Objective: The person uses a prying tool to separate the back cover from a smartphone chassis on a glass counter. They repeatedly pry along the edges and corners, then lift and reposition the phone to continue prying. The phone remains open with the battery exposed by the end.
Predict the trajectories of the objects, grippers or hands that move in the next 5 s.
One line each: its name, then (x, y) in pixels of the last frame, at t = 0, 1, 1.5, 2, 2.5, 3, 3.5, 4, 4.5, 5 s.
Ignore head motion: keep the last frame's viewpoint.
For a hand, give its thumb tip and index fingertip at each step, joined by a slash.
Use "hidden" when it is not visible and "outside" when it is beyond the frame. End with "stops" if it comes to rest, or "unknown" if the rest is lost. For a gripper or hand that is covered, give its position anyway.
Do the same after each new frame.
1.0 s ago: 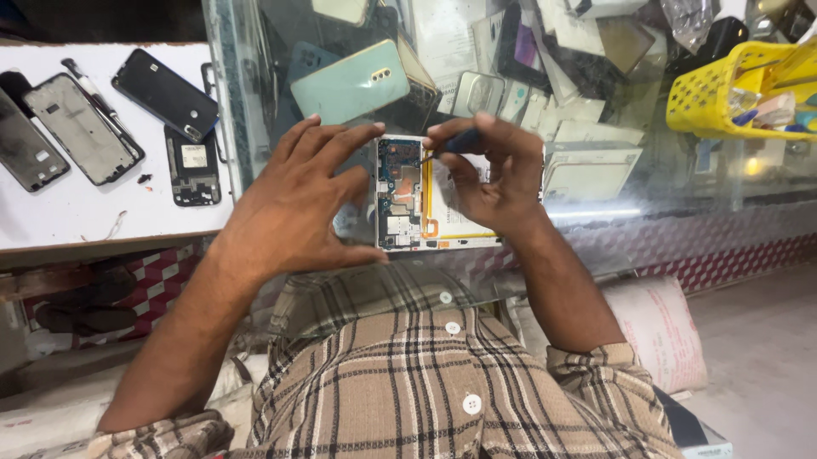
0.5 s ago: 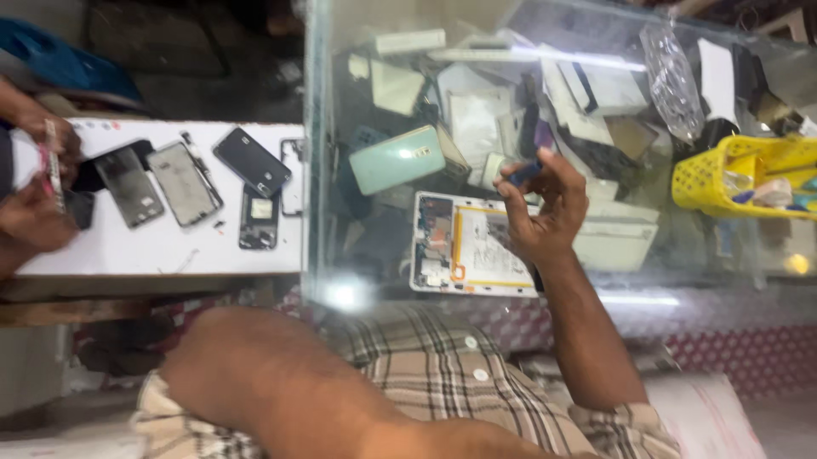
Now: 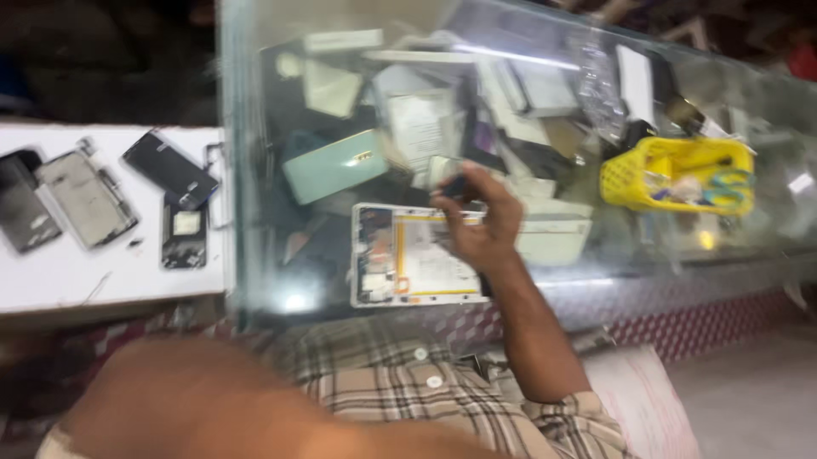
blue-handled prying tool: (452, 189) (406, 276) (409, 262) (405, 280) (445, 251) (436, 209) (401, 195) (398, 195) (388, 184) (387, 195)
left hand: outside (360, 322)/(364, 227) (360, 314)/(363, 225) (359, 317)/(362, 228) (365, 324)/(363, 226) (362, 329)/(366, 191) (367, 324)/(364, 183) (370, 323)/(366, 181) (370, 327)/(353, 174) (365, 322)/(350, 174)
right hand: (435, 190)/(467, 155) (398, 296)/(421, 252) (399, 276)/(425, 239) (392, 296)/(410, 258) (433, 259)/(477, 228) (417, 220)/(463, 190) (379, 199)/(418, 164) (369, 200)/(409, 155) (358, 197)/(391, 142) (353, 197)/(385, 159)

